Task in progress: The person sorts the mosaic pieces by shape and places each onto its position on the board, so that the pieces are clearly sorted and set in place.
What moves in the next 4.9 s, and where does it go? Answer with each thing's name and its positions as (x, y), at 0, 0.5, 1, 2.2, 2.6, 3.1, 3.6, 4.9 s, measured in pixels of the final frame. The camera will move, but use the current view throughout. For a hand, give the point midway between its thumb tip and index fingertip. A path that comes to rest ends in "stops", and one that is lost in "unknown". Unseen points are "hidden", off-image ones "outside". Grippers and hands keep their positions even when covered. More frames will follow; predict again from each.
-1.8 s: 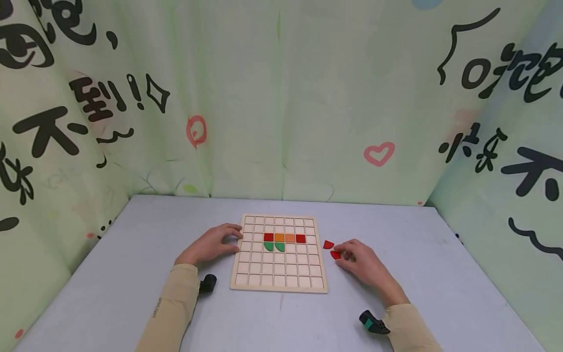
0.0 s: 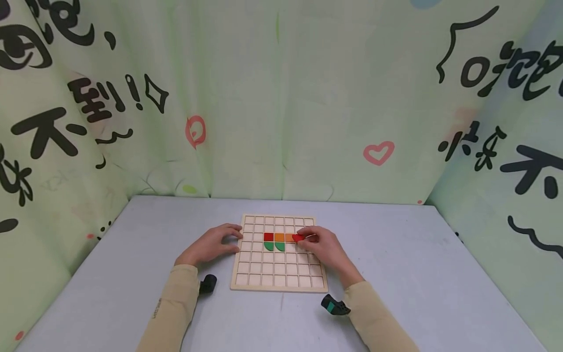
red quarter-circle mosaic piece: (298, 238) (295, 240) (292, 245) stops
right hand: (305, 237) (301, 241) (300, 245) (300, 246) (300, 245) (303, 239) (309, 232) (335, 244)

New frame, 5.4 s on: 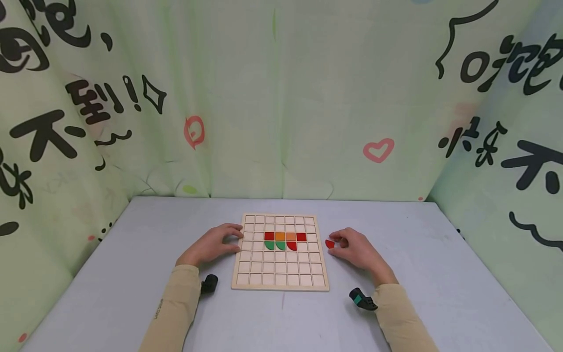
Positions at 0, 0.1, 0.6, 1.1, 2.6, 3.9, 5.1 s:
red quarter-circle mosaic piece: (330, 243) (330, 244) (329, 243) (328, 240) (307, 234) (304, 242) (303, 245)
right hand: (336, 242) (336, 243) (335, 244) (334, 241) (315, 232) (312, 242) (311, 245)

